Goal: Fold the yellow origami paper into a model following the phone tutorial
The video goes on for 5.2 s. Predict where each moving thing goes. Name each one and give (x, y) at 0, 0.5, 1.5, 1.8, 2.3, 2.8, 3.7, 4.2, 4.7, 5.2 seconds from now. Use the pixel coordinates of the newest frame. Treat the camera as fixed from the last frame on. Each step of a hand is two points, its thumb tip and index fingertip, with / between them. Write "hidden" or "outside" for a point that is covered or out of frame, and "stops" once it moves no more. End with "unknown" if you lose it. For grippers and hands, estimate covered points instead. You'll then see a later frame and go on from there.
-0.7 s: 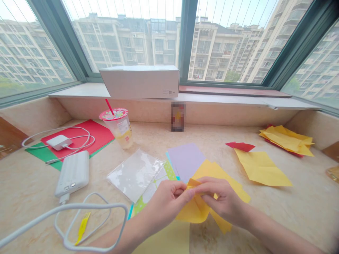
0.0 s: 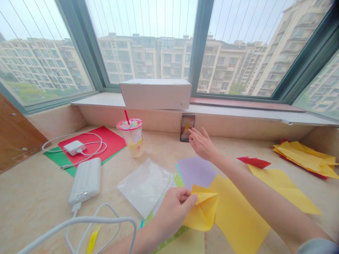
folded yellow origami paper: (202, 208) (212, 225) (213, 214) (213, 218) (212, 223) (215, 226) (215, 208) (215, 205) (215, 201) (209, 198)
left hand: (201, 197)/(202, 208) (213, 210)/(209, 214) (206, 206)/(208, 203) (207, 210)/(210, 208) (209, 206)/(207, 211) (212, 215)/(205, 197) (215, 229)/(219, 226) (212, 222)/(220, 230) (210, 208)/(208, 212) (215, 204)/(196, 172)
right hand: (192, 141)/(189, 143) (208, 205)/(207, 210) (217, 204)/(215, 205) (215, 208)/(214, 209) (216, 207)/(214, 207) (217, 208)/(217, 197) (223, 230)/(221, 229) (221, 219)/(225, 225) (219, 206)/(226, 201) (217, 205)/(217, 203)

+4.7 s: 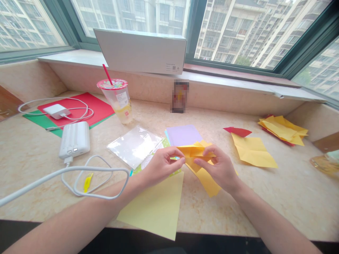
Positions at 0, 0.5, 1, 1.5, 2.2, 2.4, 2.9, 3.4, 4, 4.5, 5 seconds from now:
folded yellow origami paper: (193, 156) (188, 153) (186, 154) (184, 155) (186, 156) (185, 155) (186, 157) (192, 154) (194, 157) (196, 155) (193, 162)
left hand: (187, 160)/(185, 163) (191, 156)/(179, 134) (186, 150)/(186, 147) (183, 148)/(185, 146) (183, 151)/(189, 148) (183, 149)/(187, 148) (181, 148)/(185, 149) (179, 150)/(185, 154) (183, 155)/(180, 162) (187, 157)/(186, 163) (192, 158)/(191, 170)
right hand: (196, 160)/(202, 157) (194, 159)/(194, 158) (196, 158)/(191, 165) (189, 159)/(190, 161) (194, 159)/(195, 160) (191, 161)/(191, 160) (193, 158)/(190, 157) (198, 152)/(198, 155) (199, 155)/(201, 156) (202, 150)/(205, 145) (196, 155)/(196, 146)

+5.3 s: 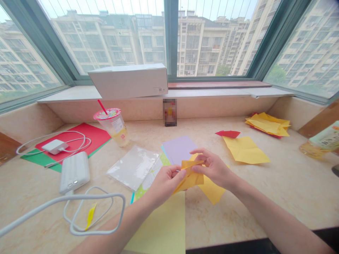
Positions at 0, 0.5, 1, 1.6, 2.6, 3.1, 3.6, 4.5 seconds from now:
folded yellow origami paper: (190, 174) (183, 163) (179, 165) (184, 171) (189, 171) (184, 164) (190, 169) (187, 175)
left hand: (190, 171)/(192, 177) (185, 165)/(184, 161) (182, 163)/(185, 165) (187, 171)/(187, 174) (177, 169)/(187, 170) (178, 164)/(179, 163) (188, 175)/(191, 178) (182, 171)/(181, 160)
right hand: (192, 167)/(189, 155) (188, 163)/(186, 162) (186, 170)/(187, 176) (190, 169)/(188, 173) (199, 170)/(189, 168) (194, 160)/(194, 143) (195, 156)/(193, 150) (190, 174)/(189, 173)

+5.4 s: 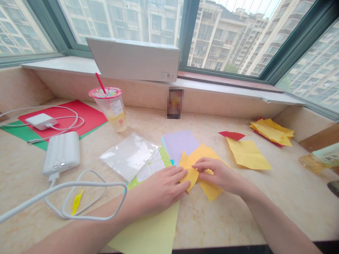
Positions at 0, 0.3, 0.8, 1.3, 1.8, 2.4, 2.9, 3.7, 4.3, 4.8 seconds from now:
right hand: (198, 174)/(191, 172) (194, 174)/(191, 179) (191, 173)/(190, 174) (191, 171)/(187, 176) (187, 170)/(181, 166) (188, 168)/(183, 168) (195, 178)/(187, 178) (171, 117)/(172, 117) (194, 164)/(192, 164) (186, 169)/(181, 170)

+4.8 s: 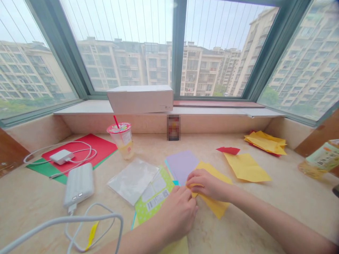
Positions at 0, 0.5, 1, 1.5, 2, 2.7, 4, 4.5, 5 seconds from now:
folded yellow origami paper: (194, 190) (192, 185) (193, 187) (193, 189) (192, 192) (192, 190) (194, 190) (195, 197) (197, 200)
left hand: (196, 207)/(194, 209) (197, 214)/(197, 199) (197, 216)/(195, 198) (196, 218)/(196, 198) (187, 192)/(189, 198) (189, 193)/(196, 196) (190, 195)/(196, 188) (194, 198)/(199, 194) (190, 199)/(194, 201)
right hand: (191, 189)/(187, 190) (194, 183)/(189, 187) (194, 183)/(193, 185) (193, 187)/(194, 188) (195, 189)/(192, 194) (200, 198)/(190, 195) (199, 185)/(193, 187) (199, 201)/(203, 205) (201, 205)/(203, 208)

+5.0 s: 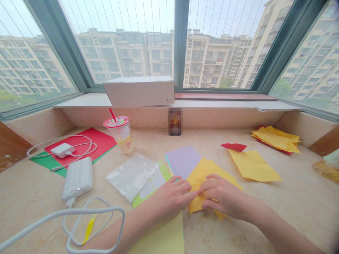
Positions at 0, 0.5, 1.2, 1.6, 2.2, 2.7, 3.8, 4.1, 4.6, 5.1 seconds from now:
folded yellow origami paper: (198, 200) (197, 199) (196, 197) (197, 197) (197, 195) (191, 188) (194, 188) (195, 190) (195, 193) (191, 186)
left hand: (189, 198)/(194, 201) (192, 205)/(186, 206) (194, 209)/(186, 208) (192, 205)/(186, 208) (190, 194)/(189, 201) (191, 191)/(186, 167) (195, 190)/(198, 185) (197, 189)/(198, 179) (191, 190)/(193, 185) (195, 186)/(189, 178)

